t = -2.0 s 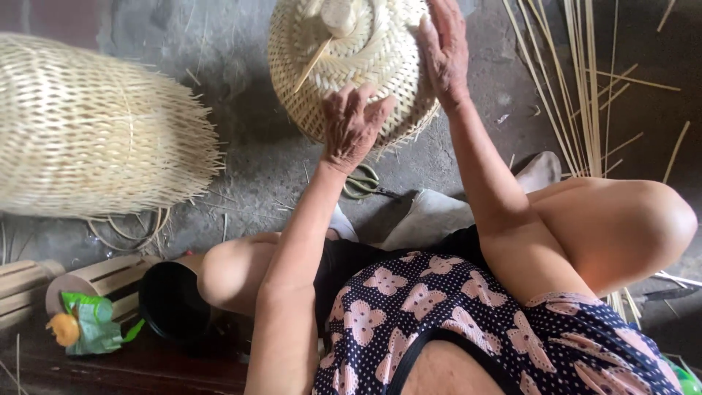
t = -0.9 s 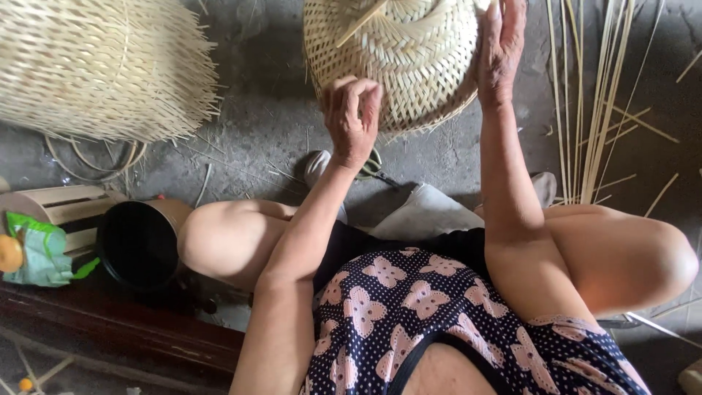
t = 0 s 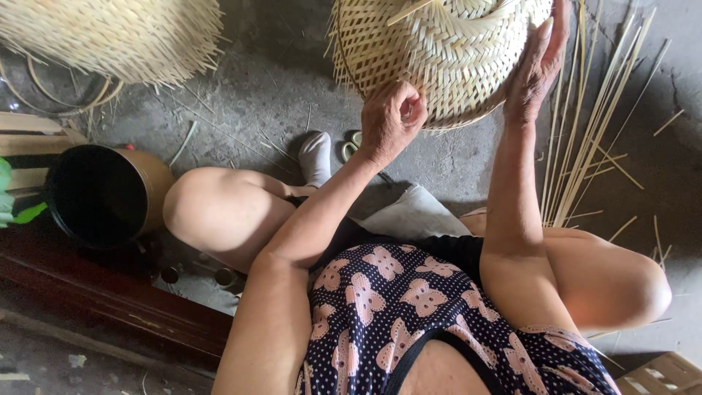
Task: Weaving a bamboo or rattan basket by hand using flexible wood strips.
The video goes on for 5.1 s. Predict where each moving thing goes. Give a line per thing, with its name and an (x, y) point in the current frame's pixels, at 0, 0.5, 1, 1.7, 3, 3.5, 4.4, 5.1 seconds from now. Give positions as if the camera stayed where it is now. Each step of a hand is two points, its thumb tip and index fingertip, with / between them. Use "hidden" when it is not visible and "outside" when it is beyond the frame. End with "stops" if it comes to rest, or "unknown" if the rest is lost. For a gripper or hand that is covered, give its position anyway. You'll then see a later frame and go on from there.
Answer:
dome-shaped unfinished woven bamboo basket with wooden knob: (437, 44) (441, 43) (442, 43) (443, 43) (454, 32) (452, 33) (451, 50) (451, 54)
left hand: (420, 98)/(412, 103) (428, 82)/(409, 87) (415, 117)/(412, 96) (415, 118)/(416, 93) (409, 80)/(397, 65) (407, 74)/(397, 65) (421, 84)/(413, 86) (421, 107)/(414, 110)
right hand: (547, 33)/outside (550, 27)/outside (558, 25)/outside (569, 27)/outside (578, 28)/outside stops

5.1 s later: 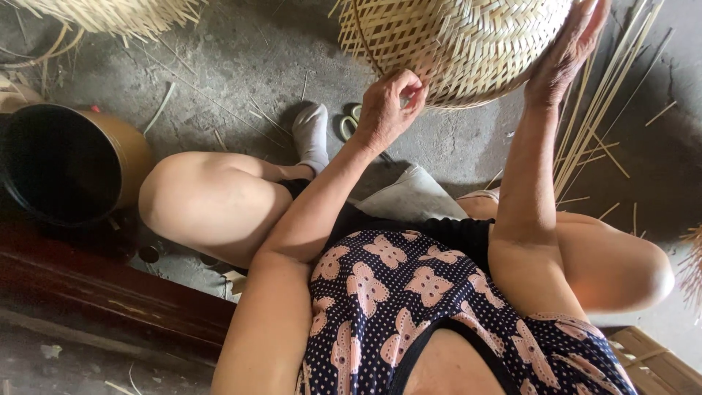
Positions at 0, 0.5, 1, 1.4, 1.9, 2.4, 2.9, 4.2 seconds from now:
dome-shaped unfinished woven bamboo basket with wooden knob: (455, 35) (455, 34) (456, 38) (451, 38) (454, 40) (460, 40) (460, 32) outside
left hand: (422, 89)/(415, 91) (442, 110)/(434, 76) (429, 102)/(432, 77) (426, 110)/(427, 87) (426, 89)/(422, 80) (422, 88)/(418, 92) (419, 91)/(409, 95) (405, 33)/(396, 20)

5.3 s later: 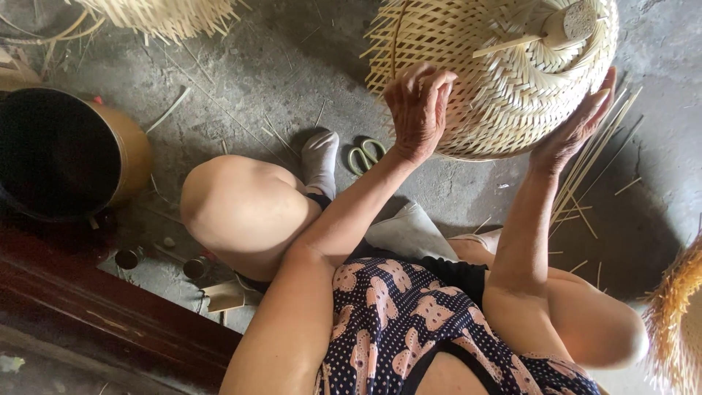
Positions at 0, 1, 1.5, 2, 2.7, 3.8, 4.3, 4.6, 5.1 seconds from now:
dome-shaped unfinished woven bamboo basket with wooden knob: (494, 64) (509, 59) (504, 65) (500, 67) (473, 77) (470, 76) (446, 98) (443, 108) (538, 106)
left hand: (454, 84)/(452, 73) (414, 66)/(408, 56) (426, 65)/(430, 46) (429, 66)/(436, 47) (376, 72)/(384, 73) (379, 48)/(371, 40) (360, 52)/(373, 53) (360, 41)/(370, 43) (398, 11)/outside
right hand: (605, 102)/(615, 69) (617, 105)/(625, 70) (602, 116)/(612, 84) (598, 116)/(604, 89) (566, 122)/(558, 112) (539, 124)/(530, 115) (519, 128)/(508, 114) (519, 127)/(506, 119) (661, 147)/(618, 123)

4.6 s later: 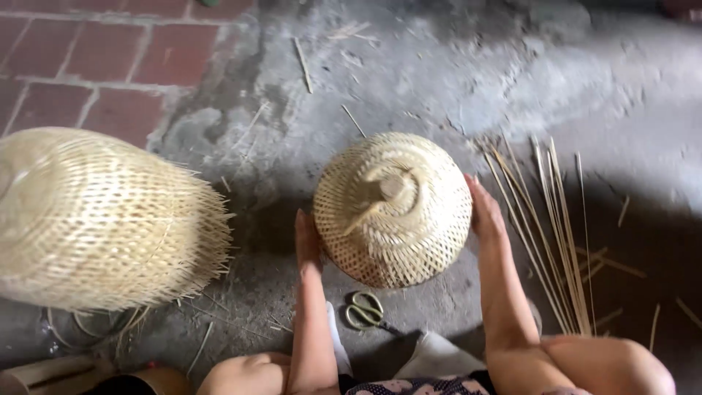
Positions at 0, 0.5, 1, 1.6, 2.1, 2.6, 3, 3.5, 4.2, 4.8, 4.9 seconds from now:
dome-shaped unfinished woven bamboo basket with wooden knob: (393, 210) (403, 205) (402, 331) (399, 327) (393, 355) outside outside outside outside outside outside
left hand: (299, 213)/(314, 204) (260, 229)/(281, 196) outside/(147, 356) (223, 352)/(177, 316) (221, 353)/(175, 320) outside outside outside outside (380, 393)/outside outside
right hand: (468, 183)/(458, 181) (528, 171)/(494, 165) (615, 266)/(566, 222) (566, 281)/(557, 240) (555, 309)/(544, 271) outside outside outside outside outside outside

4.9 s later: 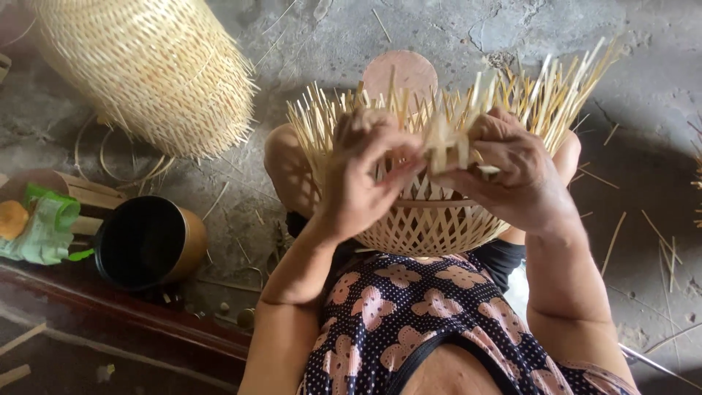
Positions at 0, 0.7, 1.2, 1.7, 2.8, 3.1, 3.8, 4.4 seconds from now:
dome-shaped unfinished woven bamboo basket with wooden knob: (430, 170) (437, 170) (443, 169) (441, 167) (451, 170) (445, 173) (454, 169) (453, 171)
left hand: (418, 156)/(414, 143) (437, 170)/(437, 169) (448, 170)/(453, 171) (452, 157)/(455, 121) (473, 157)/(487, 151) (470, 161)/(476, 141) (468, 160)/(482, 135) (467, 161)/(472, 136)
right hand: (438, 190)/(446, 170) (455, 170)/(473, 167) (470, 167)/(476, 145) (485, 178)/(488, 164) (558, 159)/(575, 129) (532, 180)/(539, 166) (516, 219)/(529, 170) (489, 192)/(496, 176)

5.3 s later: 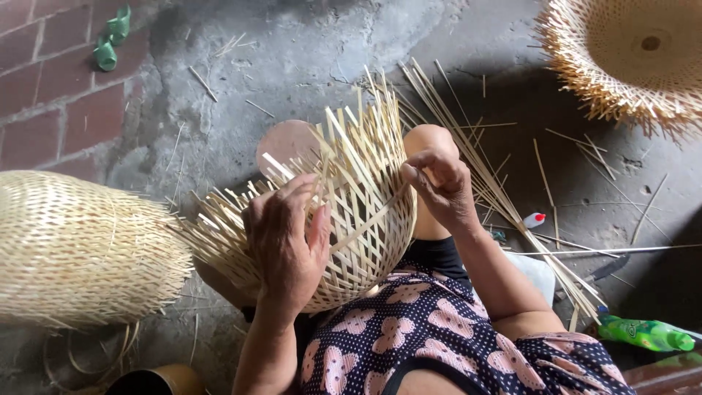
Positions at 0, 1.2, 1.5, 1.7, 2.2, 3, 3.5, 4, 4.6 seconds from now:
dome-shaped unfinished woven bamboo basket with wooden knob: (318, 219) (324, 223) (323, 221) (325, 227) (314, 226) (314, 222) (315, 230) (309, 231) (346, 210)
left hand: (328, 204)/(312, 187) (318, 213)/(277, 186) (306, 212)/(262, 184) (318, 218)/(277, 194) (307, 253)/(267, 253) (321, 262)/(291, 247) (318, 268)/(285, 255) (305, 265)/(281, 255) (235, 255)/(245, 243)
right hand: (406, 173)/(406, 172) (423, 164)/(415, 144) (430, 160)/(419, 138) (428, 162)/(420, 142) (387, 186)/(390, 182) (313, 217)/(298, 185) (314, 217)/(311, 191) (311, 196)/(320, 166) (434, 129)/(420, 119)

